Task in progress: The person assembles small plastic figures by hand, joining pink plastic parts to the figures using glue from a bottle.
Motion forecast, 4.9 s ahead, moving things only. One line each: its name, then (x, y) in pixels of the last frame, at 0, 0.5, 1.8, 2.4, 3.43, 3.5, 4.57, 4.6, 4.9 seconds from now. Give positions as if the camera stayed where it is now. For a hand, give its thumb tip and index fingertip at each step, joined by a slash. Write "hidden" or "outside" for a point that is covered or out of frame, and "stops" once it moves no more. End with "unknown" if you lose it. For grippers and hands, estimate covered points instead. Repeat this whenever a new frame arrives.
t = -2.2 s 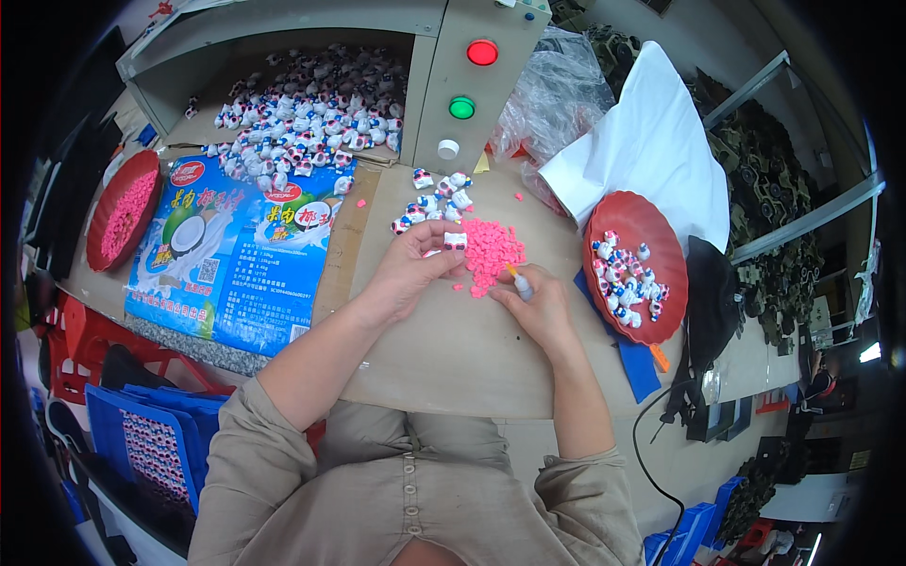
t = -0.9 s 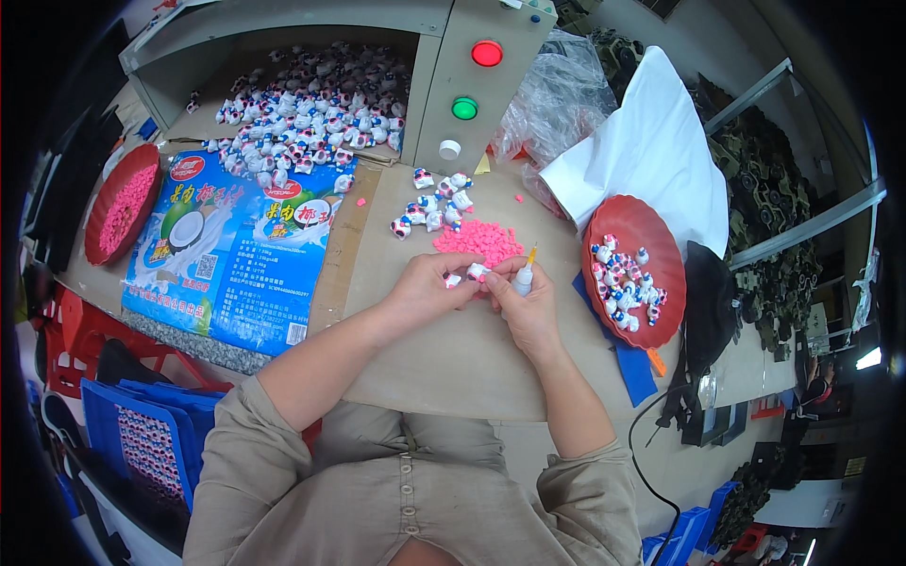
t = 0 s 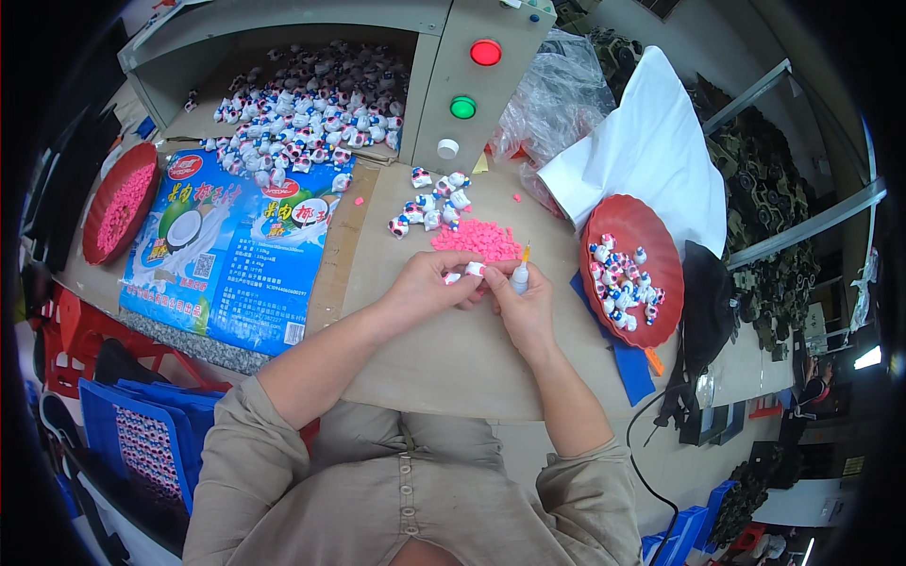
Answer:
glue bottle with yellow nozzle: (520, 277) (517, 281) (508, 279) (520, 272) (555, 261) (552, 265) (542, 272) stops
small white plastic figure: (474, 269) (473, 268) (438, 243) hidden hidden hidden (452, 261) stops
small white plastic figure: (452, 277) (449, 274) (414, 254) hidden hidden (435, 262) stops
small white plastic figure: (398, 225) (398, 225) hidden (391, 221) (472, 250) stops
left hand: (478, 280)/(486, 264) (476, 273)/(483, 266) (438, 227)/(447, 225) (409, 228)/(397, 211) (471, 261)/(474, 249) (473, 264)/(476, 250) stops
right hand: (489, 274)/(490, 273) (489, 279)/(487, 274) (518, 261)/(509, 250) (528, 259)/(518, 243) (561, 261)/(559, 250) (555, 264)/(554, 255) (537, 271)/(541, 261) (537, 271)/(541, 261) (530, 274)/(538, 265)

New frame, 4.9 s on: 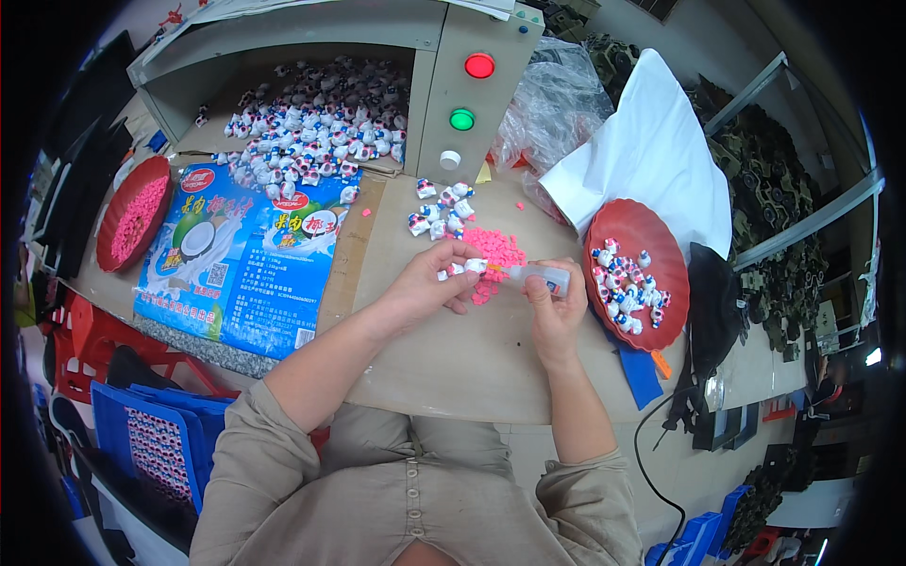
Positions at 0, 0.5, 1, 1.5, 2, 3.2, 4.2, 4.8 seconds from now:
glue bottle with yellow nozzle: (542, 279) (542, 280) (566, 266) (542, 280) (518, 289) (524, 281) (530, 293) (522, 279)
small white plastic figure: (476, 265) (474, 263) (474, 261) (464, 252) (467, 255) (481, 278) (555, 274) hidden
tiny pink plastic part: hidden hidden hidden hidden hidden (488, 280) (563, 281) hidden
left hand: (480, 276)/(481, 262) (479, 274)/(480, 261) (478, 275)/(480, 259) (459, 252)/(464, 252) (467, 265)/(476, 256) (485, 289)/(495, 274) (561, 282)/(564, 271) (525, 225)/(546, 201)
right hand: (532, 279)/(541, 270) (531, 281)/(541, 271) (558, 270)/(563, 260) (524, 285)/(524, 273) (501, 292)/(505, 281) (494, 284)/(495, 280) (529, 264)/(512, 255) (535, 258)/(526, 252)

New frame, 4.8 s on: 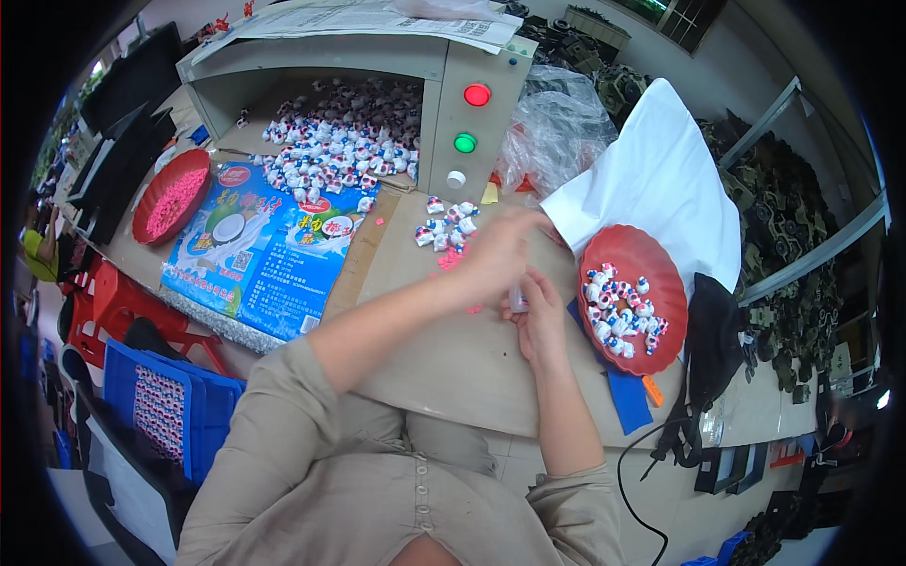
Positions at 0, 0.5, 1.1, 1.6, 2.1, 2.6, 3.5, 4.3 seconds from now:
glue bottle with yellow nozzle: (518, 296) (544, 278) (531, 291) (528, 292) (527, 292) (531, 292) (531, 288) (508, 312)
small white plastic figure: (423, 236) (443, 254) (468, 276) (469, 278) (468, 279) (468, 278) (456, 255) (453, 250)
left hand: (520, 243)/(541, 222) (423, 266)/(437, 240) (474, 293)/(478, 273) (475, 297)/(477, 275) (475, 300)/(476, 276) (475, 297)/(475, 275) (468, 270)/(468, 252) (464, 262)/(467, 248)
right hand: (531, 276)/(525, 271) (548, 276)/(545, 270) (527, 289)/(533, 281) (524, 290)/(531, 284) (523, 290)/(530, 284) (524, 290)/(533, 284) (518, 297)/(533, 276) (495, 314)/(495, 303)

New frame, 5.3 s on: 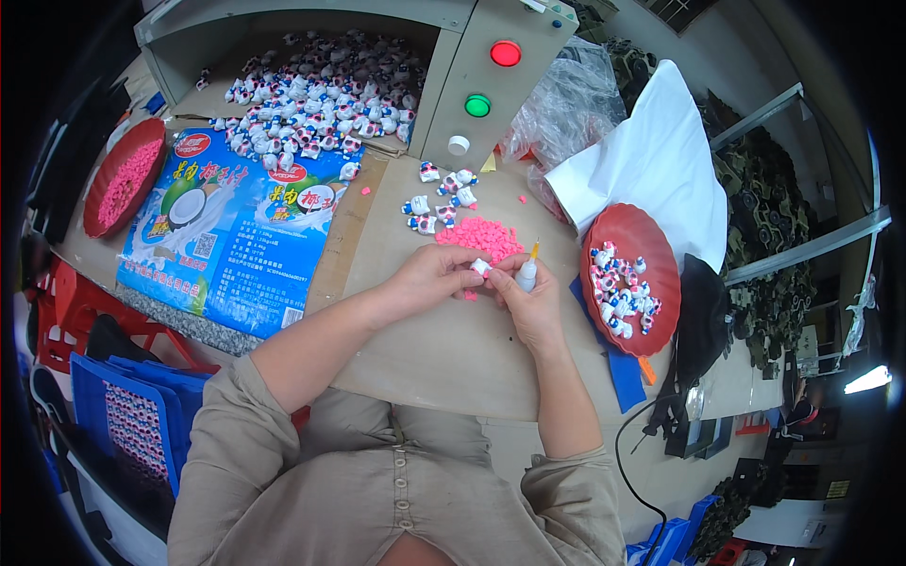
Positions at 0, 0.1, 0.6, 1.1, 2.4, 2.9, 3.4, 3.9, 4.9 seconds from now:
glue bottle with yellow nozzle: (527, 275) (527, 274) (524, 273) (521, 275) (548, 257) (535, 274) stops
small white plastic figure: (480, 266) (480, 266) (479, 268) (479, 262) (432, 244) (440, 254) stops
small white plastic figure: (422, 224) (422, 224) (422, 224) (422, 224) (450, 238) (463, 252) stops
left hand: (481, 278)/(493, 262) (481, 278)/(492, 263) (481, 279)/(493, 263) (481, 270)/(492, 259) (462, 260)/(463, 241) (468, 268)/(473, 248) stops
right hand: (494, 277)/(497, 271) (494, 276)/(498, 270) (492, 273)/(495, 267) (493, 273)/(492, 268) (555, 259)/(551, 249) (535, 272)/(538, 261) (530, 272)/(532, 263) stops

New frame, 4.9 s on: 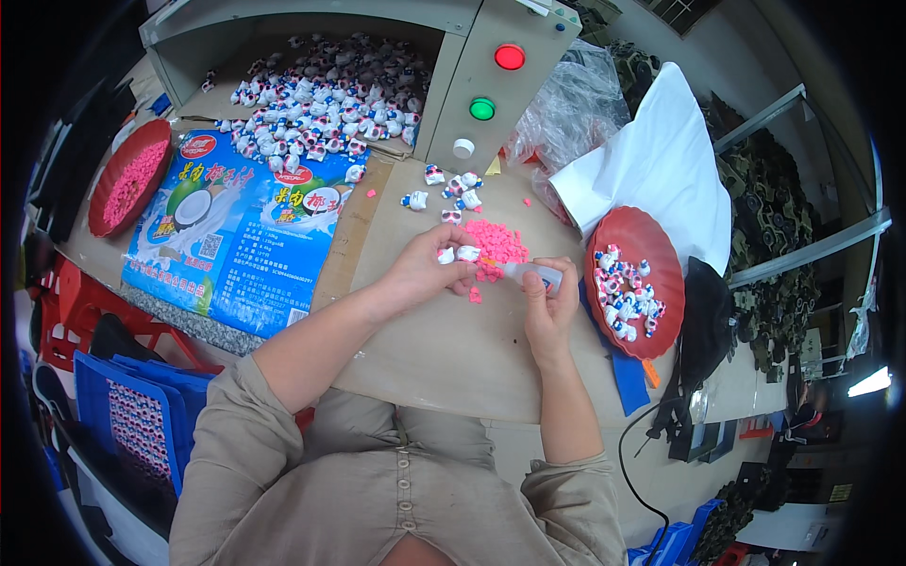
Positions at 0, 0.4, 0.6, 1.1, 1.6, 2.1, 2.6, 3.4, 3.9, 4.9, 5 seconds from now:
glue bottle with yellow nozzle: (537, 276) (558, 263) (546, 266) (505, 307) (511, 305) (507, 306) (537, 285) (529, 287) hidden hidden hidden
small white plastic figure: (446, 255) (445, 255) (449, 258) (427, 232) (430, 234) (434, 240) (455, 271) (457, 272) (453, 269) (565, 281) (574, 279)
small white plastic figure: (467, 253) (467, 251) (477, 256) (454, 223) (455, 228) (460, 234) (486, 270) (484, 269) (481, 270) (591, 281) (599, 280)
left hand: (475, 268)/(476, 250) (476, 267)/(477, 250) (479, 266)/(483, 249) (460, 233)/(464, 222) (463, 239)/(465, 227) (468, 246)/(471, 231) (484, 284)/(495, 266) (486, 279)/(496, 269) (482, 277)/(493, 267) (590, 265)/(596, 273) (595, 262)/(601, 272)
right hand: (530, 274)/(537, 267) (548, 266)/(557, 253) (531, 274)/(550, 255) (494, 311)/(488, 297) (498, 313)/(497, 300) (495, 312)/(494, 300) (503, 281)/(507, 274) (500, 278)/(498, 276) unknown

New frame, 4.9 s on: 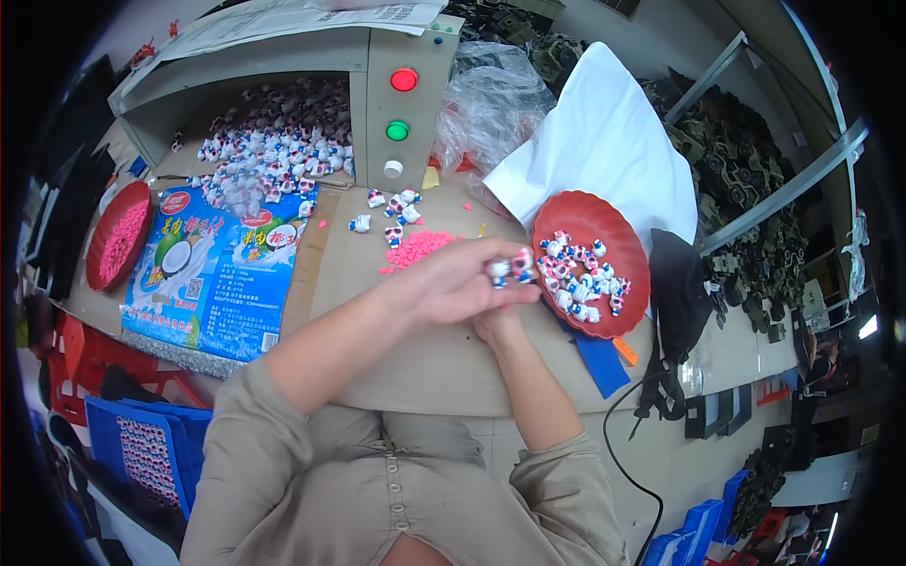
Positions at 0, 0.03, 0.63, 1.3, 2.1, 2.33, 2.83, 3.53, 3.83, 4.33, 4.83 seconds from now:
glue bottle with yellow nozzle: hidden hidden hidden (532, 306) (485, 247) (488, 252) (473, 263) (472, 263) (472, 265) (474, 264) (491, 249)
small white plastic figure: (360, 224) (360, 224) (360, 224) (366, 221) (416, 260) stops
left hand: (517, 249)/(530, 257) (523, 246)/(535, 254) (557, 243)/(564, 234) (364, 239)/(374, 214) (420, 273)/(423, 250) stops
right hand: (476, 265)/(474, 249) (476, 264)/(473, 248) (433, 287)/(444, 256) (516, 317)/(539, 291) (482, 253)/(483, 241) (484, 252)/(485, 244) (464, 264)/(473, 255) (460, 265)/(470, 257) (457, 268)/(471, 257) (461, 265)/(473, 257) (481, 254)/(491, 243)

